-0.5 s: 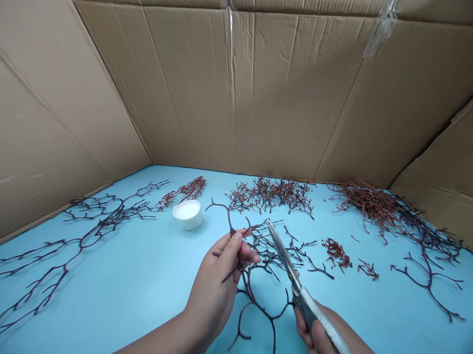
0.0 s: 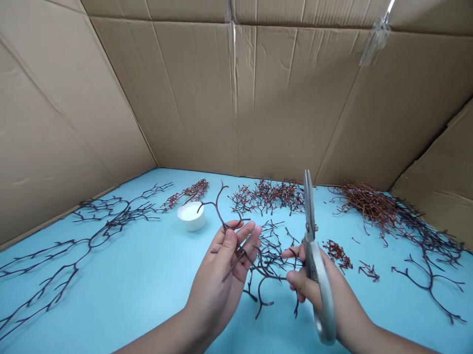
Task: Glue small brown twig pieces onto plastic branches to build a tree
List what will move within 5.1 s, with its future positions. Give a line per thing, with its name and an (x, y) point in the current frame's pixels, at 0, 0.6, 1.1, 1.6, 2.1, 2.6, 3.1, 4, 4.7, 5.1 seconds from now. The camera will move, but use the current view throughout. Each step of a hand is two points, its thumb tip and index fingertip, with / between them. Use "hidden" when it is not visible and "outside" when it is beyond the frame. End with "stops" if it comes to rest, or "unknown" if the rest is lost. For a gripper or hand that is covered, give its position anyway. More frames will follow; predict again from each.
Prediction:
grey-handled scissors: (313, 251) (345, 247) (445, 272) outside outside outside stops
trimmed black plastic branch: (248, 258) (271, 250) (352, 253) (407, 245) (408, 256) (448, 236) (427, 211) hidden hidden hidden
trimmed black plastic branch: (430, 282) (430, 282) (430, 282) (430, 282) (430, 282) (430, 282) (430, 282) (437, 273) outside (471, 211)
left hand: (232, 228)/(237, 225) (234, 217)/(232, 210) (331, 201)/(321, 196) (398, 200)/(384, 195) (406, 210)/(393, 207) (455, 203)/(443, 202) (453, 193)/(441, 189) (448, 273)/(438, 272) outside (455, 233)/(444, 227)
right hand: (284, 270)/(297, 262) (321, 256)/(331, 256) (401, 274)/(409, 276) outside outside outside/(463, 253) (432, 211)/(427, 209) (467, 286)/(461, 280) outside outside

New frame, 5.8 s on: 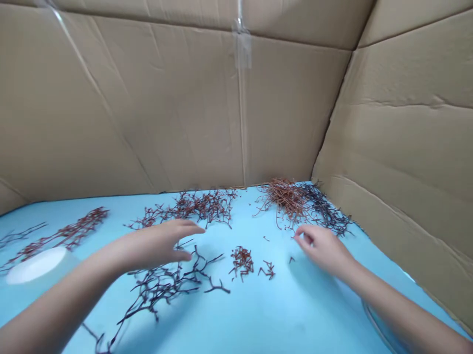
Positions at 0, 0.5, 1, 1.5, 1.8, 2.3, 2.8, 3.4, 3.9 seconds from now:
bunch of brown plastic branches: (68, 234) (68, 234) (68, 234) (68, 234) (68, 234) (68, 234) outside hidden (166, 353)
left hand: (190, 252)/(205, 233) (112, 350)/(145, 277) outside/(143, 292) (74, 353)/(114, 287) (118, 333)/(139, 286) (3, 252)/(33, 240) (46, 226)/(49, 224) outside outside
right hand: (300, 237)/(300, 239) (248, 280)/(256, 242) (255, 248)/(252, 241) (240, 238)/(236, 241) (174, 292)/(168, 292) (219, 247)/(227, 235) (225, 241)/(230, 231) (185, 252)/(188, 239) (154, 327)/(149, 349)

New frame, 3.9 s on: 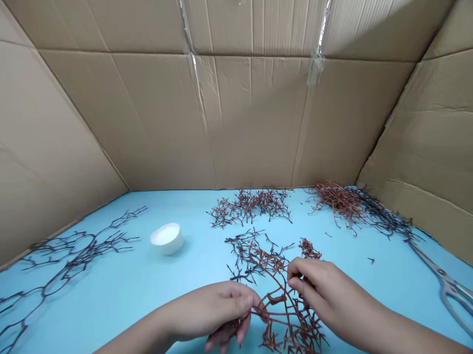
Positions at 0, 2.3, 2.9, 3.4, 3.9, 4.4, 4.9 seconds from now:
bunch of brown plastic branches: (285, 310) (296, 299) (274, 296) (291, 304) (297, 300) (267, 286) (273, 285)
right hand: (293, 280)/(294, 294) (332, 311)/(320, 324) (291, 296)/(287, 286) (299, 276)/(296, 271) (292, 266)/(295, 267) (329, 241)/(339, 247) (301, 251)/(287, 249)

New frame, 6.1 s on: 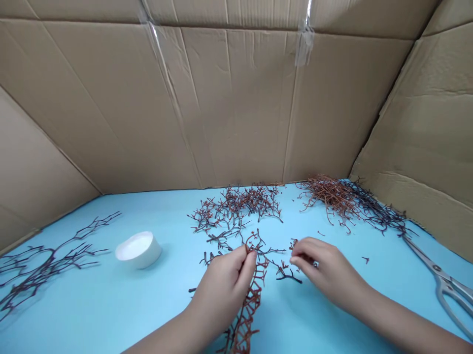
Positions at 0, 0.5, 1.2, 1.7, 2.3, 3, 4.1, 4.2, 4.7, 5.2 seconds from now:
bunch of brown plastic branches: (248, 310) (273, 325) (269, 336) (266, 317) (260, 335) (260, 335) (260, 335) (260, 335) (284, 353) (272, 340)
pile of black twig cuttings: (225, 251) (225, 251) (225, 251) (225, 251) (233, 261) (224, 265) (195, 287) (201, 287) stops
pile of small brown twig pieces: (296, 246) (296, 246) (296, 246) (296, 246) (294, 252) (298, 256) (296, 261) stops
left hand: (253, 254)/(242, 277) (271, 269)/(266, 288) (285, 345)/(281, 340) (267, 335)/(249, 347) (252, 260)/(260, 248) (230, 253)/(233, 233) (188, 291)/(200, 249) outside/(221, 289) outside/(268, 351) (262, 330)/(261, 345)
right hand: (298, 258)/(298, 266) (270, 282)/(271, 288) (281, 299)/(291, 286) (324, 245)/(329, 243) (294, 276)/(293, 278) (308, 258)/(303, 263) (245, 243)/(237, 241) (254, 270)/(253, 266) (310, 337)/(282, 319) (296, 341)/(291, 343)

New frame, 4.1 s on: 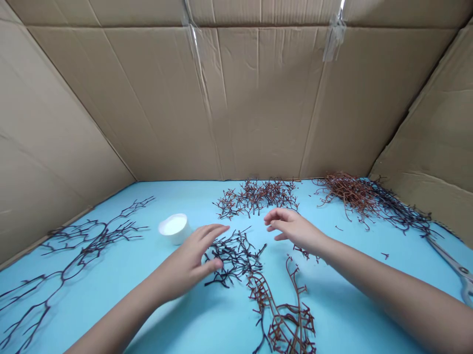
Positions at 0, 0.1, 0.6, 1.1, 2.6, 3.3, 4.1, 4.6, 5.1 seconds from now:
bunch of brown plastic branches: (282, 310) (282, 310) (305, 324) (296, 308) (262, 325) (269, 306) stops
single brown plastic branch: hidden hidden hidden hidden hidden (320, 238) (280, 228) (284, 228) (280, 231)
left hand: (226, 262)/(232, 230) (245, 311)/(253, 263) outside/(295, 317) (293, 298)/(292, 309) (285, 292)/(284, 302) (273, 352)/(275, 305) (290, 226)/(289, 234) (296, 241)/(293, 254) (300, 239)/(303, 241)
right hand: (271, 228)/(264, 226) (282, 250)/(280, 248) (333, 311)/(308, 293) (327, 306)/(322, 307) (293, 312)/(286, 317) (324, 249)/(317, 253) (322, 241)/(322, 210) (313, 230)/(316, 243) (303, 258)/(301, 272)

